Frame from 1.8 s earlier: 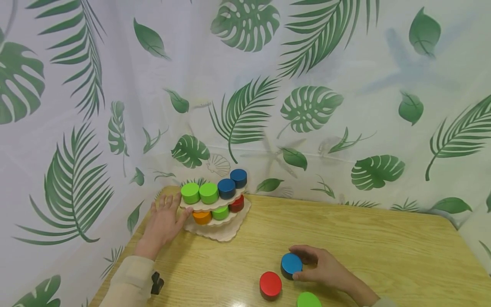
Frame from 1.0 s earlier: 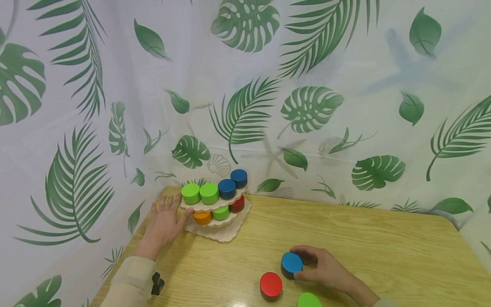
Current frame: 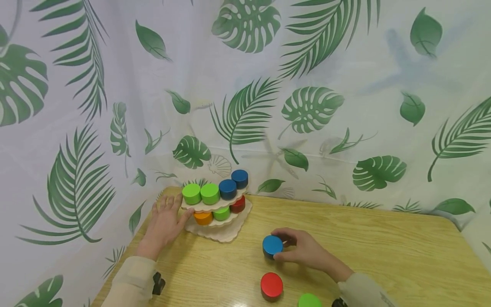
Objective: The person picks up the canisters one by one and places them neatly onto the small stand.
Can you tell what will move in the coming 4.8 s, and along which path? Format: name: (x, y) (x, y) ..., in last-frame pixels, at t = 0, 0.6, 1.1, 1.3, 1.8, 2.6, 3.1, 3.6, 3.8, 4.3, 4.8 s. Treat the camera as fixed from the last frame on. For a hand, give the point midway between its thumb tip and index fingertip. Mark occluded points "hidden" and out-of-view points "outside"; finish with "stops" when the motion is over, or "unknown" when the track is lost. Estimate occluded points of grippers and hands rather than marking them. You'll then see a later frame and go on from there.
blue round canister: (272, 247) (254, 238) (244, 234) (241, 234) (235, 235) (232, 233) (226, 233) (223, 232) (221, 232) (217, 232) (216, 232)
red round canister: (272, 287) (272, 287) (272, 287) (272, 287) (272, 287) (270, 286) (268, 285) (265, 284) (263, 283) stops
right hand: (278, 237) (260, 228) (252, 225) (250, 225) (242, 227) (241, 224) (241, 225) (237, 225) (236, 226) stops

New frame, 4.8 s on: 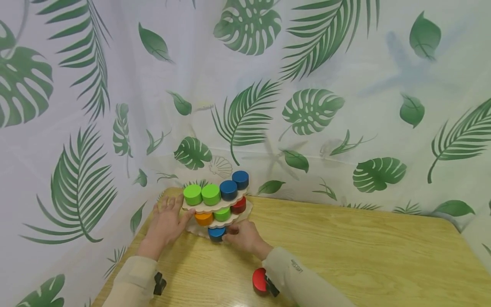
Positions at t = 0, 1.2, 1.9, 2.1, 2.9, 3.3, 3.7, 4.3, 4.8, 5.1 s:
red round canister: (261, 281) (261, 281) (261, 281) (261, 281) (261, 281) (261, 281) (262, 281) (262, 278) (260, 270) (255, 256)
right hand: (234, 230) (258, 234) (269, 248) (271, 252) (271, 262) (272, 267) (271, 268) (270, 268) (269, 259) (263, 246)

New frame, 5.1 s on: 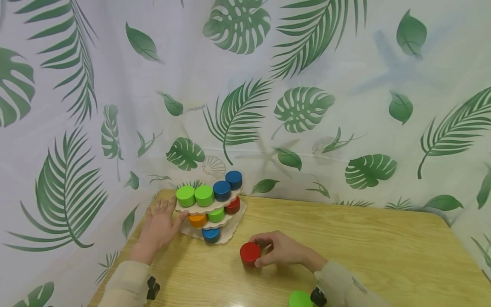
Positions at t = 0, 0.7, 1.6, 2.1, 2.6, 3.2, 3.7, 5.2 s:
red round canister: (250, 255) (243, 232) (232, 232) (228, 230) (225, 229) stops
right hand: (258, 245) (250, 225) (241, 225) (238, 224) (237, 222) (236, 222) (238, 221) (282, 242)

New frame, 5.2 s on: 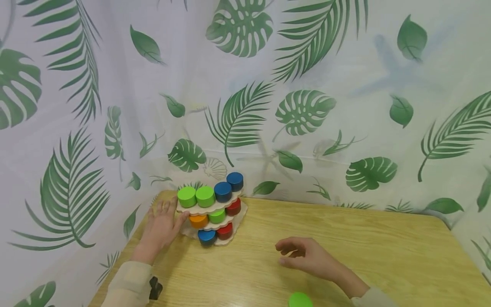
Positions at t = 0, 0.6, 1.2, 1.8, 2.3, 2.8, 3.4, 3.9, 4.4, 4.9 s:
green round canister: (301, 301) (301, 301) (301, 301) (301, 304) (301, 301) (298, 291) (283, 265) (268, 250) (258, 236) (248, 228)
right hand: (283, 244) (294, 265) (302, 279) (303, 285) (303, 285) (300, 276) (288, 253) (274, 239) (264, 227) (256, 220)

